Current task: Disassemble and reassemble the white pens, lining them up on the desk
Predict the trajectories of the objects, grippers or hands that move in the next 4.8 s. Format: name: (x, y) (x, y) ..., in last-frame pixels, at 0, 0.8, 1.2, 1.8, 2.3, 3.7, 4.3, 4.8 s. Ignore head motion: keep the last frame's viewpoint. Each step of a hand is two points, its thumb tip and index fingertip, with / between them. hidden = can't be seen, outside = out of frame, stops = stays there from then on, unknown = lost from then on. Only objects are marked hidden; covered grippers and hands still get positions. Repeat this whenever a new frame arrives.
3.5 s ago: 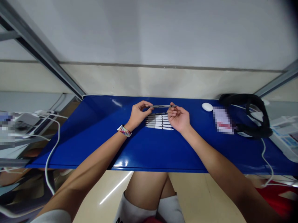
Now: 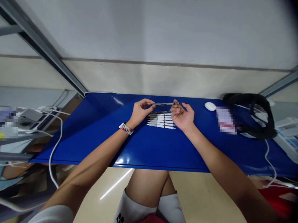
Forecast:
dark translucent pen: (164, 104) (164, 104) (164, 104) (164, 104) (164, 105) (162, 110) stops
left hand: (157, 107)/(154, 105) (156, 107)/(154, 105) (157, 107)/(154, 105) (157, 106)/(154, 105) (157, 107)/(155, 105) (152, 111)/(155, 111) (155, 105)/(157, 103) (153, 105)/(157, 108)
right hand: (179, 103)/(177, 101) (178, 104)/(177, 101) (177, 102)/(176, 100) (177, 101)/(176, 100) (178, 102)/(176, 100) (173, 109)/(167, 110) (170, 108)/(168, 102) (168, 108)/(165, 107)

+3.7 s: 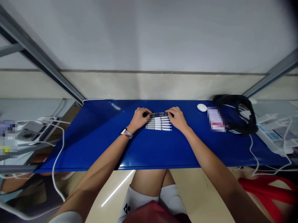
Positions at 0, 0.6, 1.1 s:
left hand: (150, 115)/(152, 115) (152, 110)/(153, 108) (150, 110)/(154, 113)
right hand: (169, 113)/(163, 113) (166, 111)/(164, 106) (164, 112)/(161, 111)

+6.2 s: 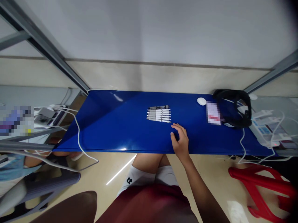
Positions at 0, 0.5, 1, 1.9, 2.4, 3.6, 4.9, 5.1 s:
right hand: (173, 133)/(171, 126) (173, 133)/(171, 126) (173, 132)/(171, 126) (174, 132)/(172, 126) (174, 132)/(172, 126) (173, 132)/(171, 126) (160, 109)/(165, 102) (161, 109)/(162, 105)

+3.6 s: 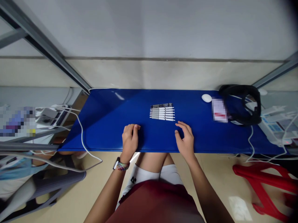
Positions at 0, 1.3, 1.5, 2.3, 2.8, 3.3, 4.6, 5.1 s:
dark translucent pen: (162, 105) (163, 105) (163, 104) (158, 116) stops
white pen with grey grip: (162, 119) (162, 119) (162, 118) (158, 131) (157, 131) (157, 134) (157, 100) (157, 101)
bunch of white and dark pens: (162, 112) (162, 112) (162, 111) (158, 124) stops
left hand: (137, 126)/(140, 128) (159, 104)/(157, 100) (160, 103)/(161, 103) (151, 119)/(154, 115) (140, 126)/(145, 123) (149, 132)/(151, 129) (148, 96)/(148, 108) (152, 101)/(151, 98)
right hand: (178, 130)/(175, 124) (164, 107)/(169, 99) (164, 107)/(165, 102) (162, 120)/(161, 113) (165, 137)/(159, 133) (165, 136)/(162, 136) (165, 100)/(164, 98) (165, 99)/(164, 98)

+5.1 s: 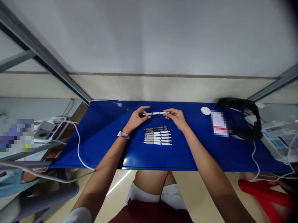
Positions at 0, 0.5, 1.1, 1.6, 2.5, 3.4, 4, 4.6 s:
white pen with grey grip: (156, 113) (158, 114) (159, 112) (162, 111) (163, 112) (155, 115) stops
left hand: (152, 115)/(151, 111) (148, 112)/(148, 119) (145, 110)/(146, 112) (145, 110)/(145, 115) (145, 109)/(145, 117) (148, 110)/(145, 120) (150, 114)/(150, 108) (150, 114)/(153, 113)
right hand: (165, 113)/(164, 111) (166, 115)/(165, 113) (170, 111)/(169, 111) (173, 109)/(171, 111) (174, 109)/(174, 111) (165, 116)/(164, 113) stops

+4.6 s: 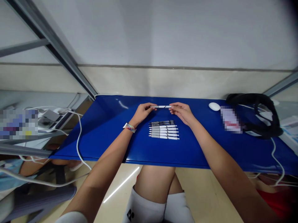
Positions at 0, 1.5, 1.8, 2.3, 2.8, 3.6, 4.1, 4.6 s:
right hand: (171, 107)/(170, 105) (178, 100)/(176, 99) (178, 100)/(175, 98) (179, 102)/(176, 98) stops

